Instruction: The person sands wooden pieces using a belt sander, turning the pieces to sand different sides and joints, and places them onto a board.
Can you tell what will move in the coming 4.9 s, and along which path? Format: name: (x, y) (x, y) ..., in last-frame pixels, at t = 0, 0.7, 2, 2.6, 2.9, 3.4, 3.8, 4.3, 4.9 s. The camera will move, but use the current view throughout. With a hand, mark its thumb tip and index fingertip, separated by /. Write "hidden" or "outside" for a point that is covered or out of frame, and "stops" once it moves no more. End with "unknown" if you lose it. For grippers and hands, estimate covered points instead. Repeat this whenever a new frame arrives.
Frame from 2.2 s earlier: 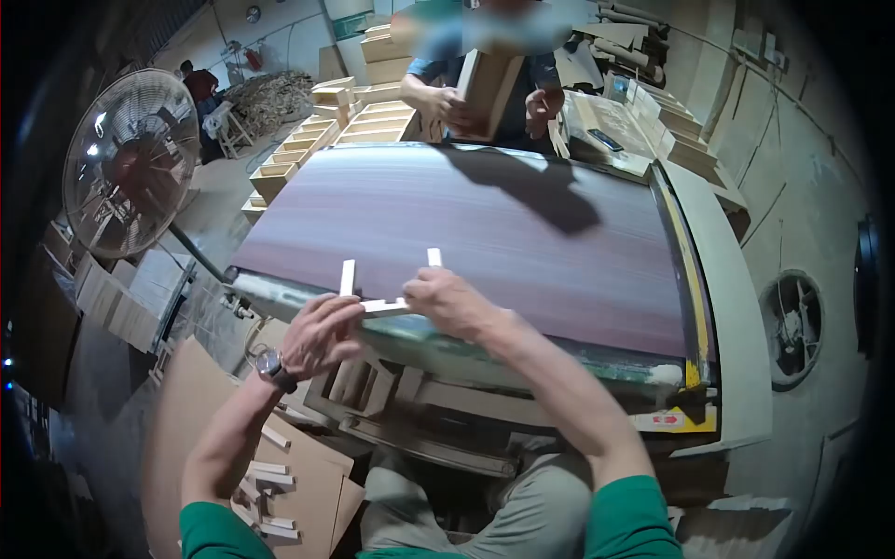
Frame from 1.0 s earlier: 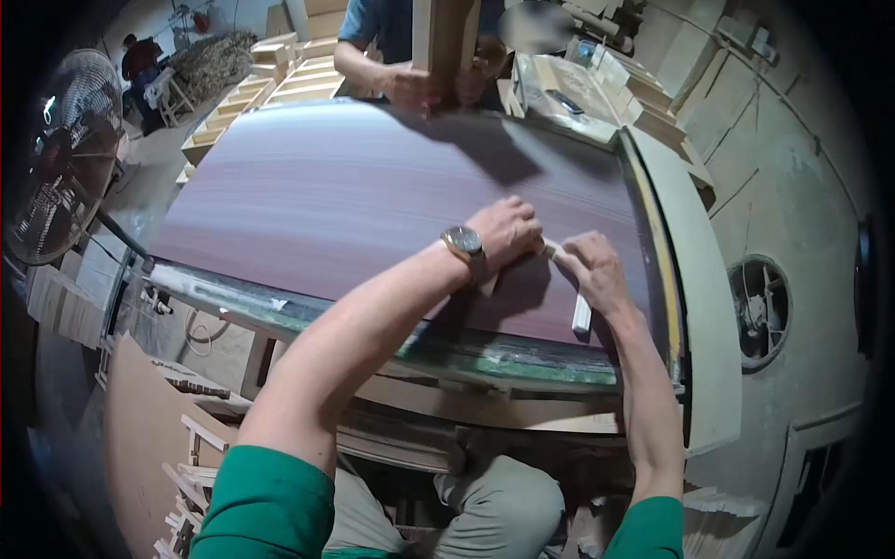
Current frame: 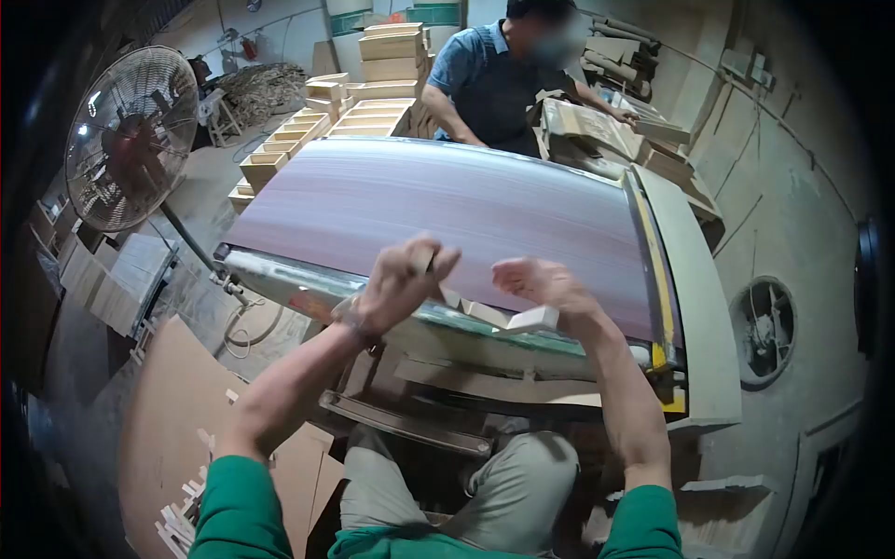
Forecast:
H-shaped wooden frame: (482, 312) (524, 242) (569, 246) (465, 205) (348, 246) (523, 376) (564, 514) (635, 538) (629, 528)
left hand: (458, 275)/(444, 267) (509, 186)/(500, 206) (555, 215)/(539, 234) (435, 173)/(436, 201) (316, 212)/(318, 242) (504, 287)/(478, 321) (574, 438)/(563, 447) (563, 469)/(592, 433) (389, 438)/(399, 417)
right hand: (512, 278)/(494, 278) (563, 212)/(559, 220) (604, 236)/(598, 255) (492, 196)/(490, 209) (371, 242)/(382, 245) (615, 342)/(527, 364) (583, 527)/(571, 502) (626, 555)/(634, 552) (647, 534)/(644, 536)

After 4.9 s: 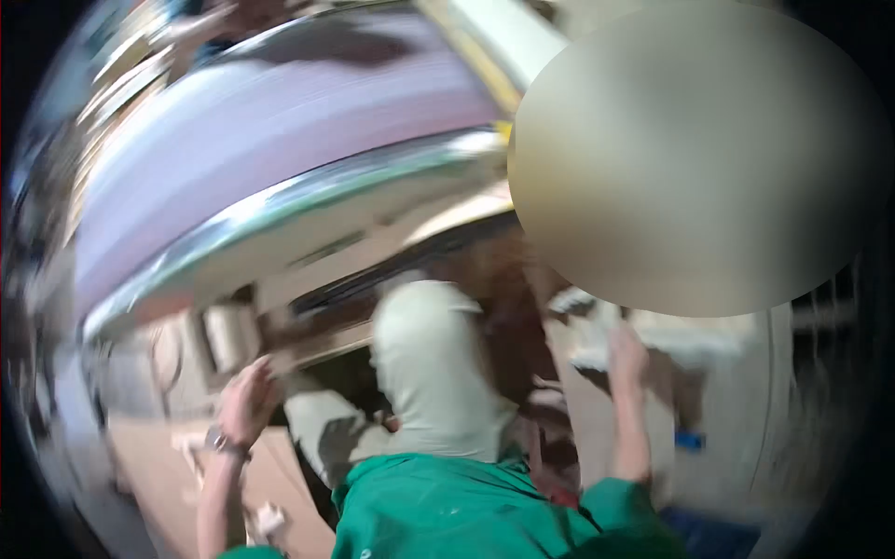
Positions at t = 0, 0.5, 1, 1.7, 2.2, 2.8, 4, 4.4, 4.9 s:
H-shaped wooden frame: hidden (217, 521) (222, 523) (183, 534) (142, 551) (127, 428) (342, 91) (238, 112) (126, 271)
left hand: (274, 384)/(268, 357) (207, 505)/(196, 499) (211, 492)/(189, 498) (192, 538)/(199, 541) (171, 557)/(181, 555) (157, 467)/(173, 464) (329, 104)/(331, 98) (229, 122)/(226, 123) (93, 314)/(114, 292)
right hand: (618, 335)/(616, 337) (545, 294)/(552, 279) (485, 248)/(488, 225) (436, 233)/(432, 207) (315, 299)/(292, 277) (199, 392)/(137, 392) (365, 92)/(367, 85) (260, 106)/(262, 100) (149, 253)/(157, 248)

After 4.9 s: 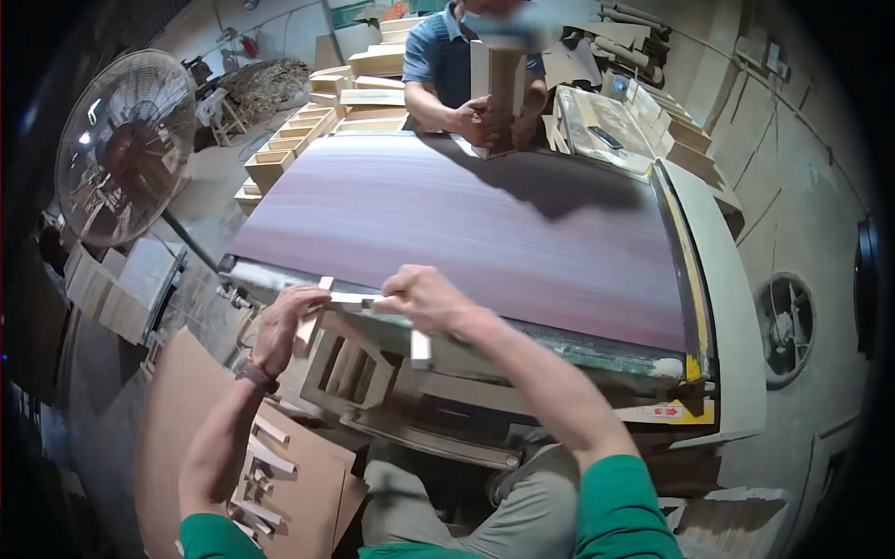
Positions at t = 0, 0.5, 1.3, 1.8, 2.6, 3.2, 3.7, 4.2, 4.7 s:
H-shaped wooden frame: (361, 300) (544, 309) (545, 245) (397, 318) (576, 342) (584, 292) (599, 265) (591, 253) (535, 228)
left hand: (298, 305)/(323, 297) (512, 252)/(496, 277) (530, 241)/(527, 238) (372, 329)/(370, 308) (533, 345)/(550, 315) (553, 275)/(538, 260) (589, 263)/(585, 252) (582, 245)/(577, 242) (527, 212)/(517, 215)
right hand: (386, 298)/(394, 297) (597, 304)/(618, 266) (558, 247)/(557, 243) (426, 310)/(431, 319) (605, 356)/(604, 337) (614, 304)/(618, 282) (610, 276)/(609, 262) (598, 263)/(597, 251) (542, 232)/(542, 224)

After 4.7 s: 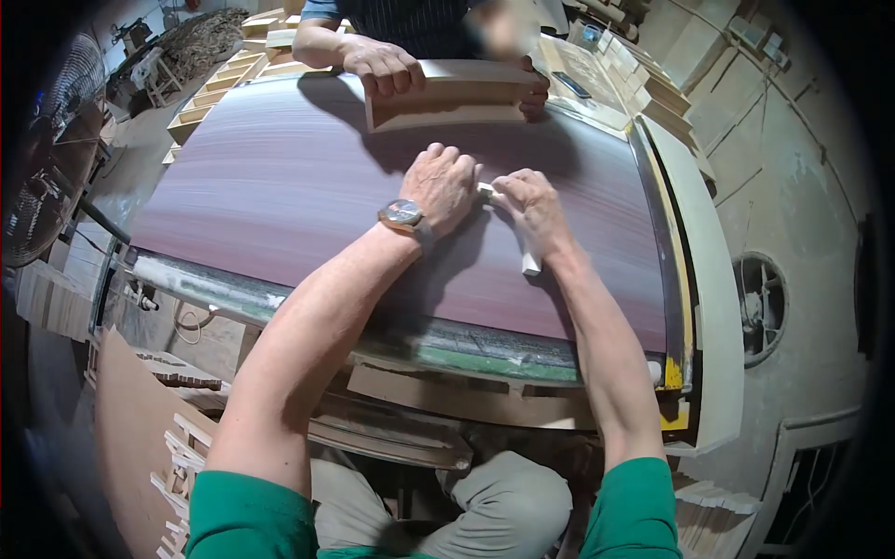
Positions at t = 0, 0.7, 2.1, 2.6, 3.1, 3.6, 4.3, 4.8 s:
H-shaped wooden frame: (487, 193) (431, 392) (545, 289) (439, 261) (434, 363) (582, 299) (299, 283) (486, 371)
left hand: (476, 171)/(463, 175) (302, 377)/(376, 335) (543, 243)/(549, 220) (425, 201)/(429, 187) (383, 216)/(375, 226) (582, 209)/(558, 240) (227, 191)/(227, 236) (414, 237)/(412, 228)
right hand: (496, 198)/(496, 188) (484, 384)/(474, 376) (564, 304)/(564, 290) (459, 267)/(455, 260) (486, 387)/(481, 375) (644, 247)/(630, 242) (335, 239)/(353, 196) (521, 422)/(522, 405)

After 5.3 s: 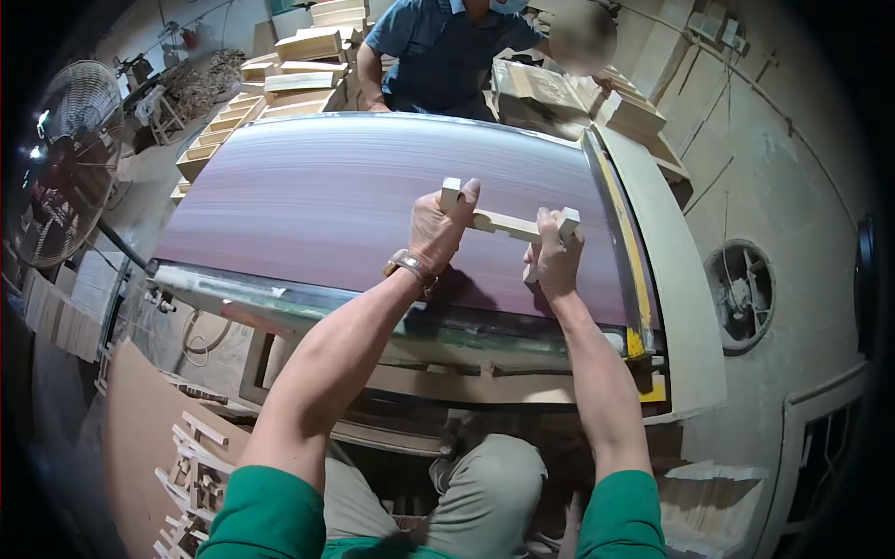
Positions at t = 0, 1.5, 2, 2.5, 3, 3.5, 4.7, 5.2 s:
H-shaped wooden frame: (506, 226) outside (638, 519) (630, 509) hidden hidden hidden hidden
H-shaped wooden frame: hidden hidden hidden hidden (191, 481) (184, 471) (498, 229) (336, 231)
left hand: (478, 184)/(465, 221) outside/(504, 549) (369, 443)/(360, 460) (298, 476)/(288, 478) (189, 482)/(179, 474) (185, 486)/(180, 480) (482, 228)/(477, 226) (318, 238)/(321, 233)
right hand: (545, 211)/(539, 234) outside (634, 527)/(634, 534) (637, 517)/(637, 520) (634, 495)/(642, 488) (495, 463)/(491, 436) (510, 234)/(512, 225) (356, 235)/(359, 230)

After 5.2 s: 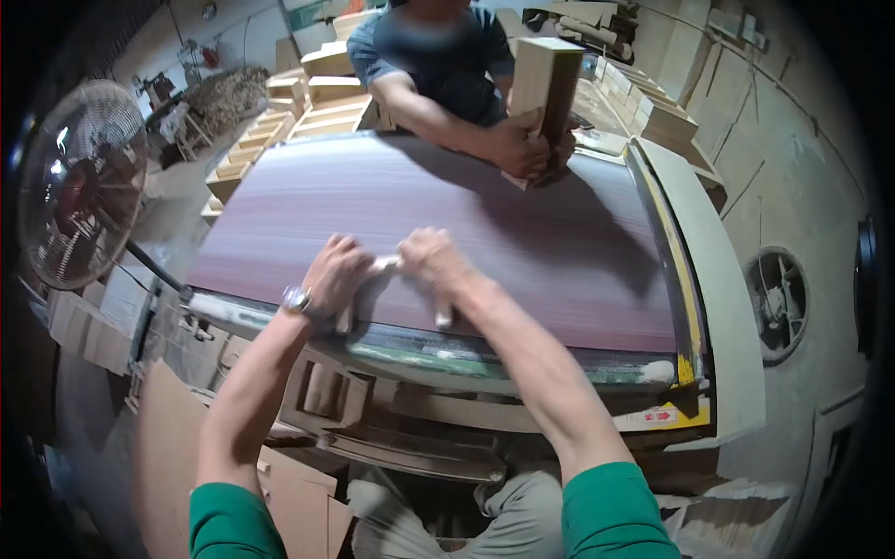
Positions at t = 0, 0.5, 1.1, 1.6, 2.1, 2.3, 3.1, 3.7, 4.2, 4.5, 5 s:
H-shaped wooden frame: (387, 264) (461, 392) (559, 298) (541, 269) (370, 304) (362, 337) (544, 270) (363, 311) (549, 293) (568, 261) (379, 254)
left hand: (368, 271)/(371, 266) (396, 347)/(399, 355) (548, 259)/(535, 239) (532, 262)/(523, 262) (356, 295)/(348, 274) (330, 287)/(317, 278) (514, 233)/(520, 226) (314, 264)/(315, 263) (437, 250)/(487, 245) (537, 216)/(528, 255) (333, 221)/(342, 248)
right hand: (408, 268)/(412, 262) (498, 351)/(487, 359) (580, 311)/(579, 296) (554, 273)/(555, 265) (393, 301)/(394, 303) (394, 342)/(386, 337) (584, 236)/(579, 239) (437, 305)/(437, 253) (594, 278)/(590, 305) (602, 245)/(599, 271) (414, 234)/(417, 252)

